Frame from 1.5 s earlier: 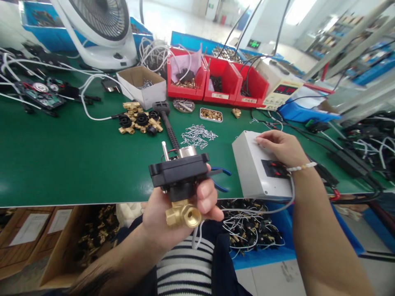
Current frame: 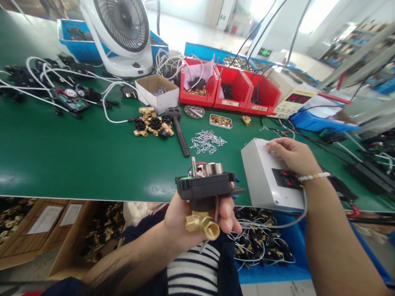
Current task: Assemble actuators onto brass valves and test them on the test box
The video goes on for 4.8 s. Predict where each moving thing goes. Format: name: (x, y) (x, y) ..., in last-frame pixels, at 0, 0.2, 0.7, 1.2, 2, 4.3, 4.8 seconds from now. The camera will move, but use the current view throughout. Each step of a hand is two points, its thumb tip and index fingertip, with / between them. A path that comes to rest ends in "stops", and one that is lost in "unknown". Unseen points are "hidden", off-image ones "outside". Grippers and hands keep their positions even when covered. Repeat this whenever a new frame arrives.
black actuator assembled on brass valve: (204, 197) (203, 196) (214, 180) (218, 179) (220, 180) hidden hidden
left hand: (214, 181)/(234, 189) (217, 180)/(233, 188) (192, 166)/(227, 165) (198, 166)/(224, 166) (201, 164)/(232, 169) unknown
right hand: (265, 142)/(268, 149) (266, 143)/(267, 148) (267, 143)/(268, 148) (265, 142)/(268, 148) (266, 143)/(268, 148) (370, 260)/(360, 256) (297, 259)/(297, 261)

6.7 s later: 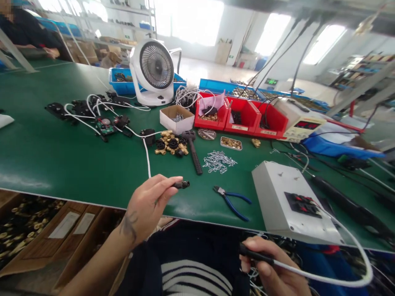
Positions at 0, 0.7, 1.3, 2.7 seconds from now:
white test lead with black connector: hidden (321, 251) (317, 246) (335, 251)
black actuator with white cable: (148, 136) (161, 152) (162, 153) (153, 170)
left hand: (175, 185)/(181, 179) (216, 220)/(216, 216) (221, 225)/(212, 223) (147, 154)/(140, 163)

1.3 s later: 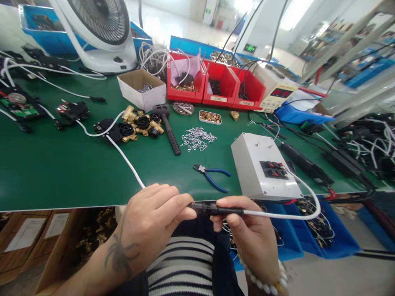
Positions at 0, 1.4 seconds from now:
white test lead with black connector: (299, 217) (306, 211)
black actuator with white cable: (110, 131) (120, 156)
left hand: (197, 208)/(190, 205) (105, 137)/(101, 149)
right hand: (225, 210)/(218, 202) (224, 226)/(209, 214)

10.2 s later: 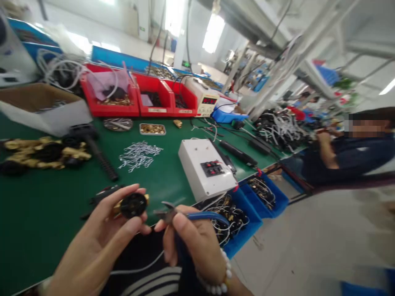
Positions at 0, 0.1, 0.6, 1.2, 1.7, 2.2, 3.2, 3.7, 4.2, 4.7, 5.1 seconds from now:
blue-handled cutting pliers: (184, 224) (175, 222) (168, 225) (159, 230) (153, 225) (150, 226) (156, 221) (149, 230) (147, 230) (147, 228) (146, 232)
brass valve with round black cap: (133, 205) (130, 203) (125, 212) (119, 230) (117, 223) (113, 226) (114, 212) (111, 229) (105, 232) stops
left hand: (138, 211)/(132, 188) (134, 210)/(130, 186) (145, 219)/(132, 190) (144, 228)/(132, 211) (141, 221)/(131, 210) (137, 218)/(129, 212) (128, 220)/(123, 197) (140, 229)/(129, 213) (136, 223)/(125, 218) (136, 223)/(127, 215) (135, 231)/(128, 215)
right hand: (173, 211)/(156, 232) (169, 207)/(149, 230) (158, 209)/(152, 255) (149, 219)/(142, 259) (144, 211)/(137, 249) (138, 214)/(133, 249) (150, 205)/(138, 242) (137, 217)/(133, 264) (136, 216)/(136, 267) (133, 216)/(131, 264) (136, 219)/(129, 260)

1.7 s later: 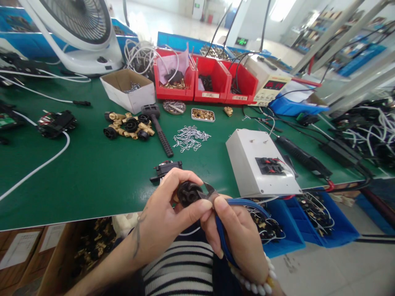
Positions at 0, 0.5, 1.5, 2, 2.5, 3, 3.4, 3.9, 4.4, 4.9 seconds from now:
blue-handled cutting pliers: (222, 207) (219, 206) (224, 204) (220, 211) (218, 210) (217, 208) (216, 211) (216, 214) (216, 212) (214, 208)
brass valve with round black cap: (188, 194) (185, 195) (189, 184) (186, 197) (181, 198) (182, 196) (184, 198) (183, 202) (182, 200) (181, 196)
left hand: (208, 200)/(199, 187) (204, 196)/(197, 188) (201, 195)/(195, 174) (211, 206)/(199, 189) (207, 199)/(196, 192) (207, 199)/(197, 190) (209, 206)/(198, 191) (212, 211)/(199, 193) (212, 209)/(196, 190) (211, 199)/(195, 186)
right hand: (215, 191)/(204, 222) (212, 193)/(200, 220) (219, 188)/(204, 216) (211, 195)/(202, 232) (210, 194)/(205, 237) (207, 193)/(200, 232) (210, 196)/(197, 227) (210, 199)/(198, 237) (211, 196)/(198, 234) (208, 192)/(196, 225)

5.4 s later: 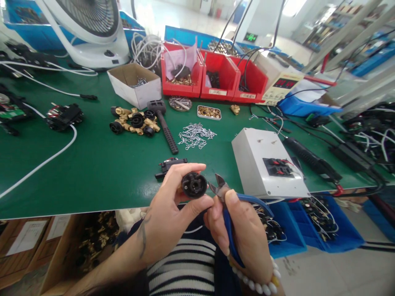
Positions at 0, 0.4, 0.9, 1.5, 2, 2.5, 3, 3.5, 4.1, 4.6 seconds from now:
blue-handled cutting pliers: (230, 204) (229, 208) (227, 216) (238, 199) (235, 204) (233, 203) (227, 177) (210, 170) stops
brass valve with round black cap: (194, 185) (194, 189) (185, 204) (193, 189) (194, 190) (196, 193) (195, 194) (195, 195) (198, 195) (201, 201)
left hand: (210, 195)/(207, 170) (216, 201)/(207, 172) (220, 215)/(204, 201) (205, 199)/(207, 172) (208, 198)/(208, 169) (210, 202)/(212, 172) (213, 205)/(212, 173) (217, 209)/(211, 174) (198, 192)/(212, 178) (211, 205)/(214, 187)
right hand: (228, 187)/(212, 217) (226, 191)/(215, 226) (216, 200)/(217, 246) (234, 181)/(220, 210) (232, 187)/(219, 217) (228, 186)/(215, 213) (205, 178)/(203, 176) (212, 176)/(213, 174) (216, 217)/(200, 205) (220, 210)/(210, 202)

